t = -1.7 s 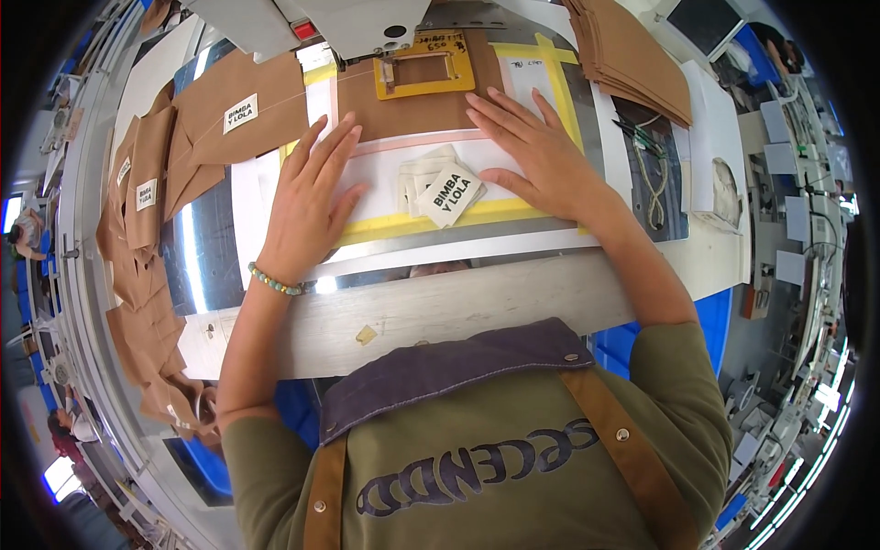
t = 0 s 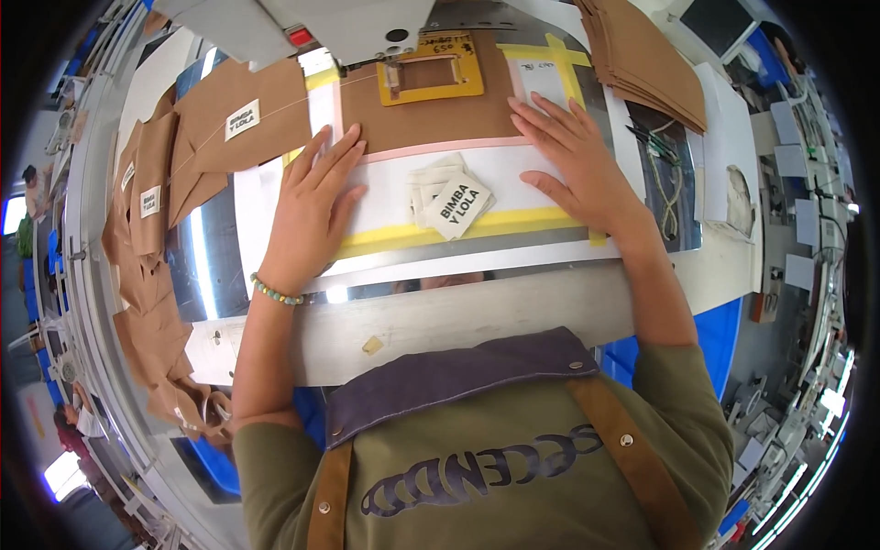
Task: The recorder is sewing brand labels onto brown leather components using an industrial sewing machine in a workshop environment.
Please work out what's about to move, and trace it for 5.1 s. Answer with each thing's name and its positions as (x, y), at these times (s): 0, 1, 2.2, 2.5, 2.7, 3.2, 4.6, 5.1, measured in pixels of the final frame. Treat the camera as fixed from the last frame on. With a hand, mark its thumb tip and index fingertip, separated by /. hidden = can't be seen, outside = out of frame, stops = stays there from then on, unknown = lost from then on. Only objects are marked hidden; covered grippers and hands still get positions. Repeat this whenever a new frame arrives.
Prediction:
white BIMBA Y LOLA label: (458, 205) (458, 205) (446, 197) (448, 142) (438, 89) (427, 81) (413, 80) (415, 67)
left hand: (359, 190)/(362, 144) (354, 190)/(358, 144) (418, 200)/(419, 180) (387, 189)/(390, 162) (382, 168)/(385, 138) (407, 141)/(414, 96) unknown
right hand: (521, 176)/(518, 122) (522, 179)/(507, 129) (467, 176)/(464, 171) (461, 129)/(454, 120) (453, 74)/(453, 71) (438, 62)/(434, 58) (465, 93)/(415, 89) (459, 82)/(413, 74)

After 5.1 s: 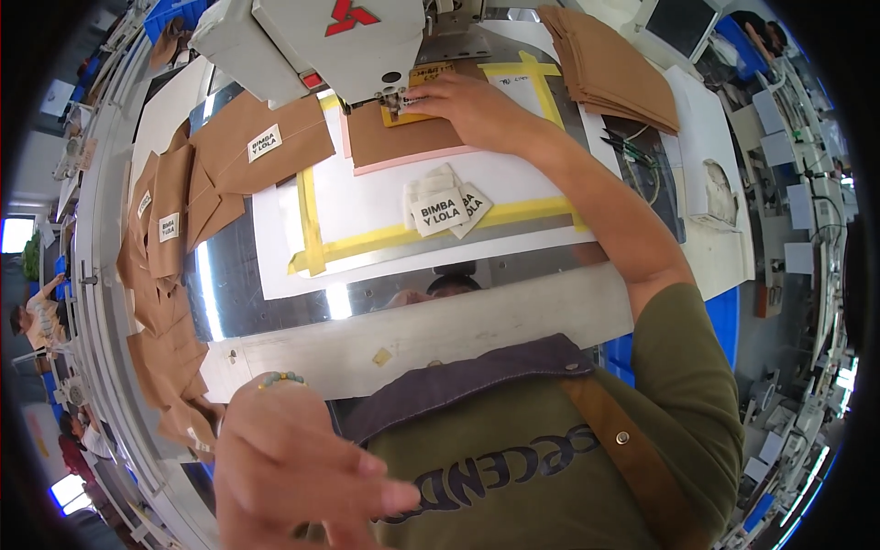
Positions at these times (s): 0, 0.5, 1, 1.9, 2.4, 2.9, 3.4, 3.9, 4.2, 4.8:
brown leather piece: (419, 118) (420, 111) (406, 119) (394, 128) (390, 112) (386, 121) (402, 115) (402, 137) (400, 141) (389, 154)
white BIMBA Y LOLA label: (410, 102) (416, 96) (401, 105) (389, 117) (384, 105) (379, 109) (401, 107) (397, 134) (392, 136) (389, 159)
left hand: outside (359, 203)/(361, 160) (374, 152)/(379, 118) (391, 150)/(398, 128) (382, 144)/(388, 115) (329, 169)/(320, 121) (350, 146)/(350, 132) (341, 185)/(354, 165) (329, 188)/(339, 171) (316, 204)/(323, 189)
right hand: (449, 112)/(408, 108) (496, 98)/(470, 80) (545, 68)/(534, 54) (541, 74)/(530, 65) (536, 79)/(528, 70) (476, 143)/(456, 118) (472, 150)/(473, 118) (479, 155)/(475, 144) (518, 146)/(519, 120) (482, 186)/(470, 178)

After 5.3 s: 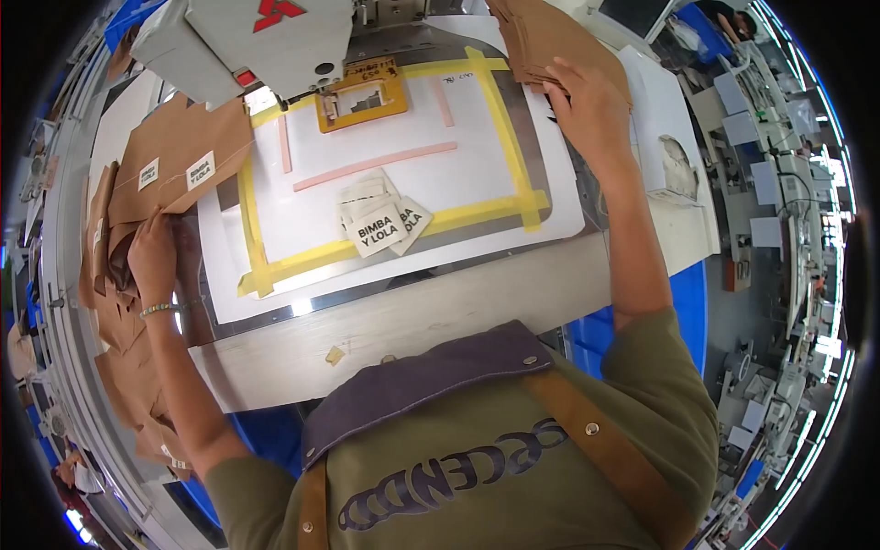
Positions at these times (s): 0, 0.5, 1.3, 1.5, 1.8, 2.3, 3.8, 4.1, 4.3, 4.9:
brown leather piece: (567, 52) (562, 49) (478, 99) (491, 90) (507, 85) (467, 81) (363, 107) stops
brown leather piece: hidden hidden (516, 45) (549, 48) (626, 3) (507, 82) stops
brown leather piece with label: (149, 173) (162, 157) stops
left hand: (162, 227)/(160, 211) (205, 194)/(212, 160) (432, 159)/(445, 124) (456, 164)/(460, 127) (500, 190)/(504, 152) (424, 152)/(438, 128) (307, 189)/(314, 155) (319, 199)/(329, 160) (316, 200)/(315, 162) (309, 208)/(316, 172)
right hand: (548, 88)/(548, 73) (554, 67)/(552, 60) (500, 80)/(493, 72) (592, 27)/(586, 21) outside (453, 161)/(436, 151) (449, 144)/(440, 104) (471, 154)/(472, 99) (467, 149)/(467, 97) (452, 179)/(446, 128)

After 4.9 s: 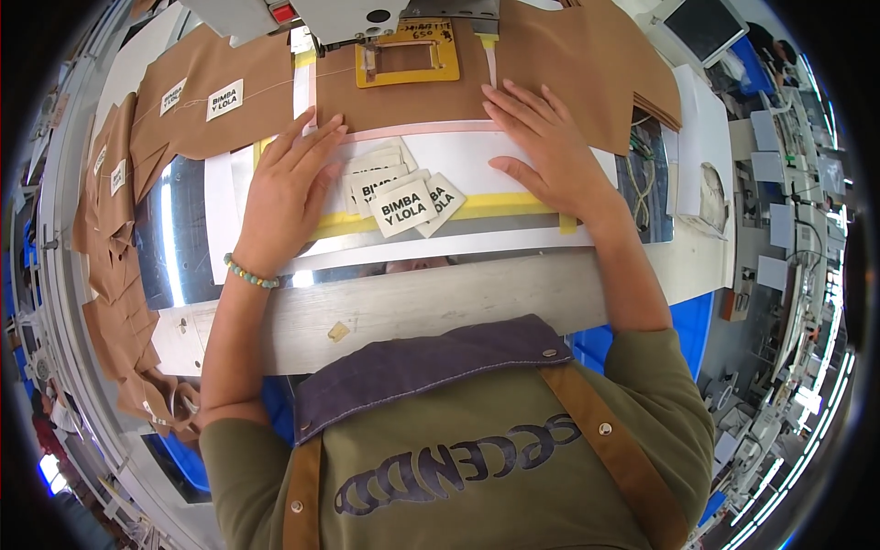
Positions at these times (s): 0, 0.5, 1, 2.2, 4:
white BIMBA Y LOLA label: (403, 209) (403, 209) (403, 209) (403, 209) (405, 65)
left hand: (329, 169)/(342, 130) (321, 163)/(333, 113) (301, 151)/(313, 105) (316, 162)/(332, 131) (371, 111)/(383, 72)
right hand: (490, 161)/(491, 105) (486, 165)/(471, 106) (486, 164)/(473, 109) (490, 160)/(475, 110) (442, 73)/(430, 68)

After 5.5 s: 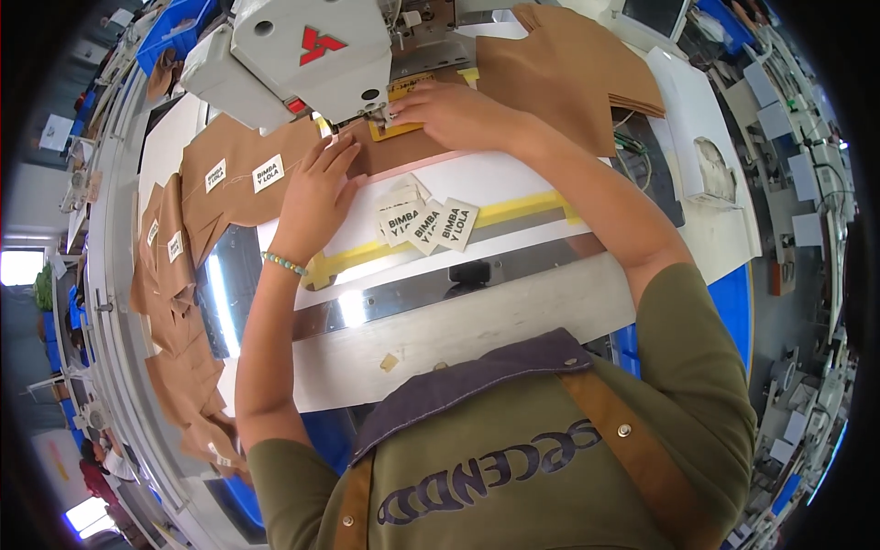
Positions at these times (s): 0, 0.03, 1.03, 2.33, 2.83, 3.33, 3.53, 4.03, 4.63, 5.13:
brown leather piece: (268, 169) (268, 169) (268, 169) (268, 169) (268, 169) (268, 169) (268, 169) (268, 169) (212, 238) (200, 305)
white BIMBA Y LOLA label: (268, 172) (268, 172) (268, 172) (268, 172) (268, 172) (268, 172) (268, 172) (268, 172) (214, 243) (205, 308)
brown leather piece: (419, 124) (420, 124) (394, 134) (379, 127) (374, 130) (392, 127) (409, 125) (285, 160) (298, 159) (298, 159)
white BIMBA Y LOLA label: (400, 111) (400, 111) (385, 121) (369, 118) (366, 121) (391, 122) (408, 122) (289, 168) (299, 160) (299, 160)
brown leather piece with label: (216, 175) (216, 175) (216, 175) (216, 175) (216, 175) (216, 175) (216, 175) (216, 175) (157, 301) (192, 374)
left hand: (358, 180)/(356, 144) (356, 180)/(354, 145) (374, 169)/(374, 131) (376, 161)/(371, 128) (326, 182)/(317, 140) (347, 164)/(349, 144) (359, 168)/(362, 147) (254, 217)/(254, 204) (199, 244)/(194, 264) (191, 333)/(182, 331)
right hand: (428, 120)/(397, 123) (427, 119)/(395, 121) (515, 64)/(506, 38) (502, 75)/(492, 68) (450, 151)/(432, 130) (453, 158)/(450, 135) (464, 158)/(466, 148) (480, 169)/(470, 161) (528, 168)/(520, 160) (529, 170)/(518, 161)

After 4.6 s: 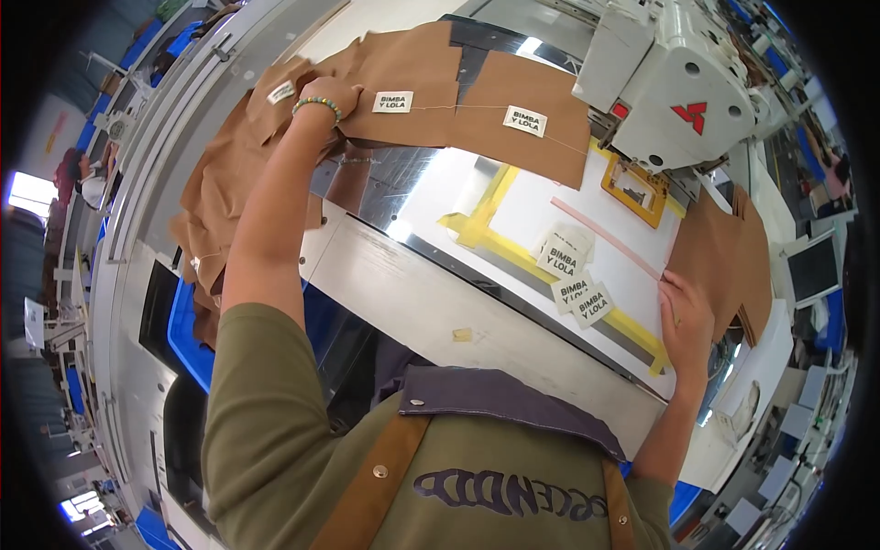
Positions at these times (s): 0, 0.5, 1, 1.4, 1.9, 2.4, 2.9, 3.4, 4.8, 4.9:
brown leather piece: (392, 96) (311, 133) (321, 134) stops
white BIMBA Y LOLA label: (392, 102) (314, 140) (320, 136) stops
brown leather piece: (525, 120) (525, 120) (471, 113) (467, 101) stops
white BIMBA Y LOLA label: (525, 121) (525, 121) (473, 115) (464, 100) stops
brown leather piece: (704, 254) (704, 254) (704, 254) (704, 254) (712, 257) (696, 249) (677, 247) (684, 248) (621, 194) (619, 192)
brown leather piece with label: (285, 92) (246, 178) stops
left hand: (360, 89)/(335, 98) (276, 146)/(266, 137) (477, 143)/(475, 98) (456, 108)/(473, 77) (584, 272)/(615, 259) (632, 269)/(652, 264) (598, 243)/(610, 241) (619, 241)/(628, 236) (547, 216)/(571, 180) unknown
right hand: (666, 296)/(665, 286) (665, 298)/(664, 285) (663, 306)/(664, 293) (678, 304)/(685, 288) (669, 295)/(673, 287) (656, 281)/(657, 270) (667, 291)/(667, 280) (673, 300)/(670, 281) (628, 291)/(648, 252) (627, 291)/(646, 252)

